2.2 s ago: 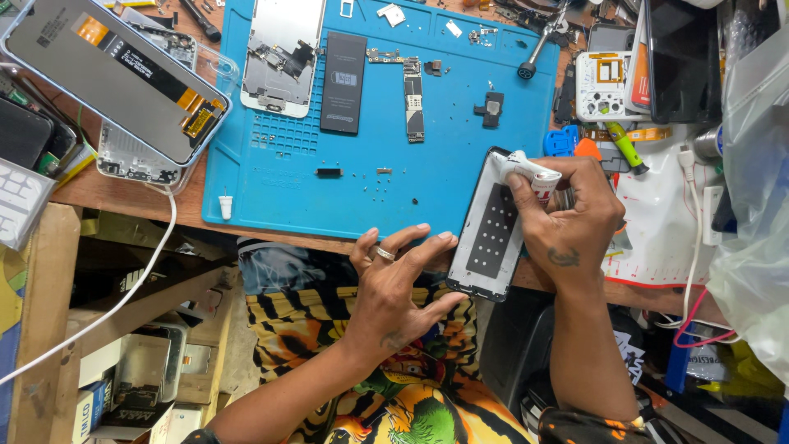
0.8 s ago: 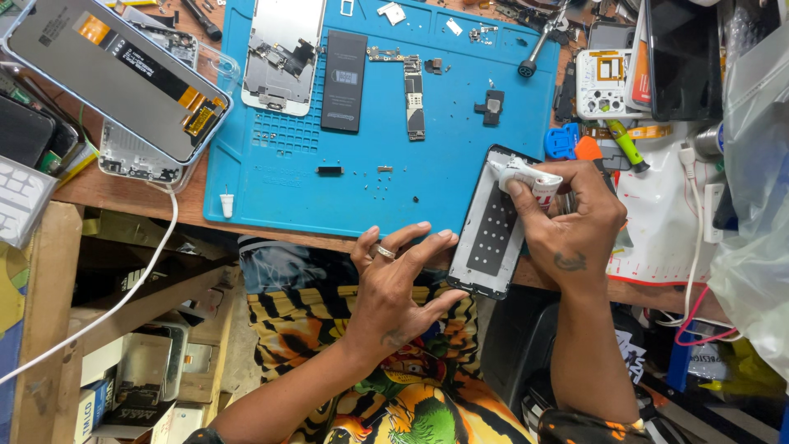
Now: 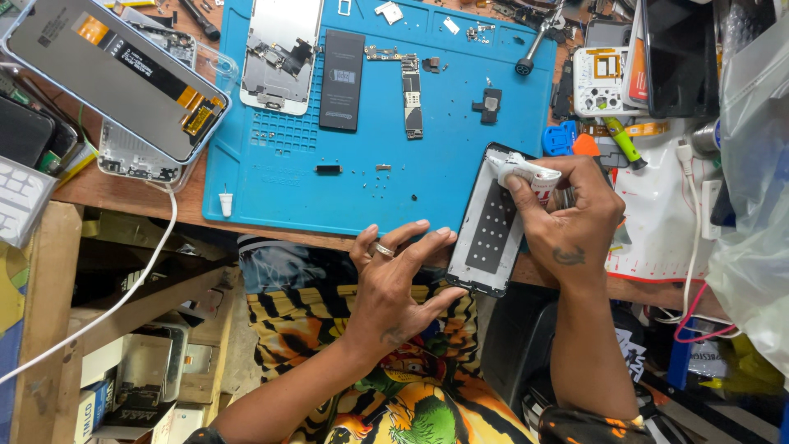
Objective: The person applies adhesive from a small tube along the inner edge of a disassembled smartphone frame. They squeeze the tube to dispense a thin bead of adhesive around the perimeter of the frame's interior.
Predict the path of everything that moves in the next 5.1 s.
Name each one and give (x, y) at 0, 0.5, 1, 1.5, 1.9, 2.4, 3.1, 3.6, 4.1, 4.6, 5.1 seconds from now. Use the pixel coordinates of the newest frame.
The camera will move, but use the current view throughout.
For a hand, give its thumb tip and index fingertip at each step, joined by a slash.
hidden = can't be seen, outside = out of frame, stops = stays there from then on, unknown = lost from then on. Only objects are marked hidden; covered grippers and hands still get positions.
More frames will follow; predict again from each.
white adhesive tube: (524, 170) (524, 182) (526, 181) (523, 183) (522, 186) (520, 190) (522, 189) (519, 192) (517, 197) stops
right hand: (512, 176)/(536, 170) (510, 186)/(533, 178) (511, 186)/(535, 178) (511, 187)/(534, 179) (511, 189)/(535, 179) (510, 195)/(532, 188) (511, 196)/(533, 186) (508, 197)/(530, 188) (508, 204)/(530, 192) stops

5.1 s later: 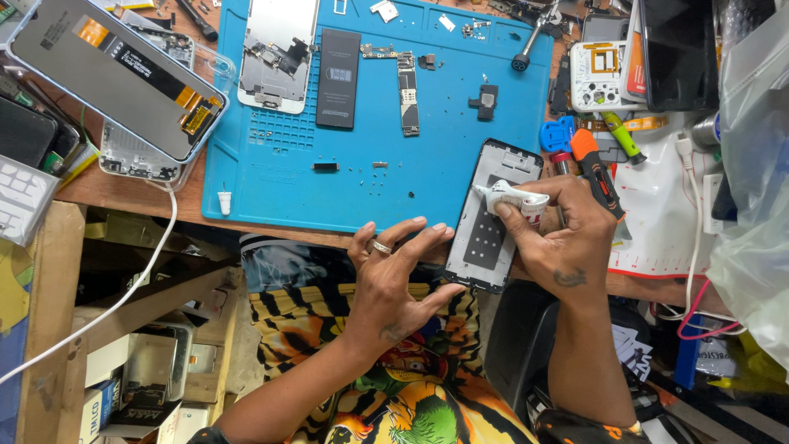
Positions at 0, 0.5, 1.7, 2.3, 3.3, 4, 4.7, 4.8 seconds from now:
white adhesive tube: (512, 197) (510, 203) (512, 201) (509, 210) (507, 216) (505, 219) stops
right hand: (502, 204)/(522, 191) (501, 210)/(520, 193) (503, 210)/(523, 195) (499, 216)/(518, 199) (497, 222)/(516, 205) (496, 225)/(513, 210) (496, 231)/(512, 215) (495, 231)/(513, 215)

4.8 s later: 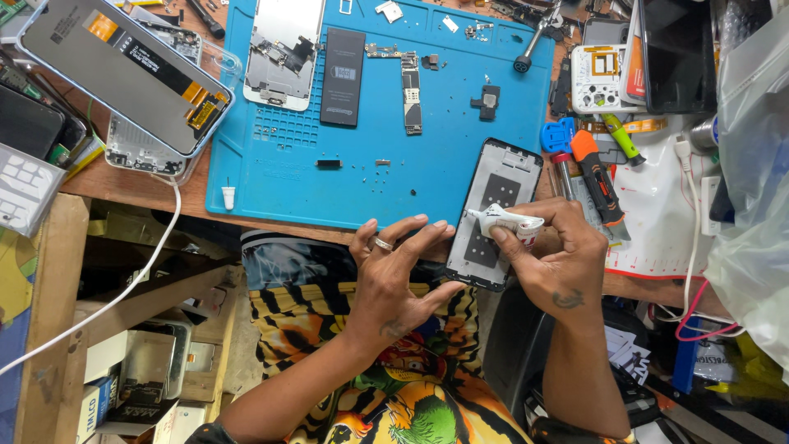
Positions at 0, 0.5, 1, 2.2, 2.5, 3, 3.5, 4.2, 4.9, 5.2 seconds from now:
white adhesive tube: (508, 221) (509, 220) (508, 220) (518, 219) (526, 218) (500, 240) (491, 245) (490, 241) stops
right hand: (497, 229)/(515, 213) (500, 228)/(517, 212) (499, 230)/(517, 212) (506, 227)/(526, 210) (513, 226)/(533, 209) (491, 251)/(506, 228) (484, 255)/(495, 233) (481, 253)/(496, 233) stops

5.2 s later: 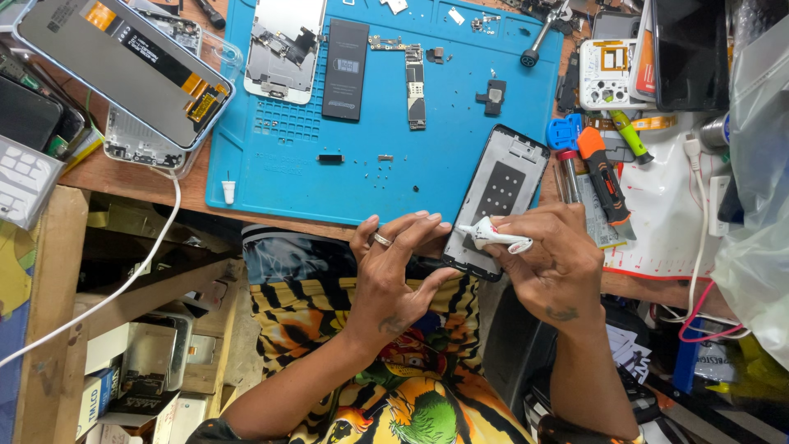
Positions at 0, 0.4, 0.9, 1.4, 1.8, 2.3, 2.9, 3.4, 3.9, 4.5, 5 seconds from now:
white adhesive tube: (496, 236) (496, 238) (499, 230) (500, 228) (502, 225) (502, 224) (503, 224) (506, 215) (504, 220) stops
right hand: (486, 246)/(502, 227) (485, 249)/(501, 228) (486, 241)/(505, 222) (487, 240)/(505, 219) (489, 236)/(508, 216) (490, 236)/(508, 215) (490, 234)/(509, 213) (494, 226)/(512, 205) (491, 228)/(510, 210) (494, 225)/(513, 205) (492, 231)/(511, 212)

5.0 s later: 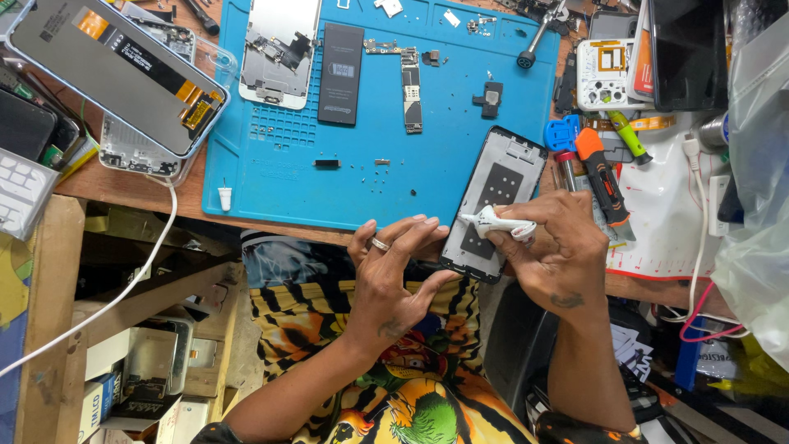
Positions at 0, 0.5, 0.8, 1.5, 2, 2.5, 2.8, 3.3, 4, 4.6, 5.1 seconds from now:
white adhesive tube: (501, 224) (503, 215) (506, 214) (507, 211) (507, 211) (519, 241) (506, 284) (635, 241) (638, 247) (617, 246) (504, 236)
black and silver phone frame: (494, 203) (494, 203) (494, 203) (494, 203) (494, 203) (494, 203) (494, 203) (494, 203) (491, 209) (480, 198) (477, 194)
left hand: (456, 277)/(433, 222) (457, 277)/(433, 223) (456, 277)/(434, 223) (456, 276)/(433, 223) (455, 277)/(434, 224) (463, 289)/(435, 226) (451, 339)/(437, 239) (443, 322)/(426, 270) (454, 319)/(431, 259) (438, 303)/(412, 240) (418, 285)/(381, 228)
right hand: (488, 233)/(506, 215) (491, 223)/(509, 204) (494, 220)/(510, 201) (494, 219)/(513, 200) (493, 219)/(511, 200) (509, 253)/(519, 230) (504, 296)/(515, 270) (646, 259)/(640, 235) (653, 267)/(643, 238) (629, 265)/(621, 234) (500, 249)/(517, 224)

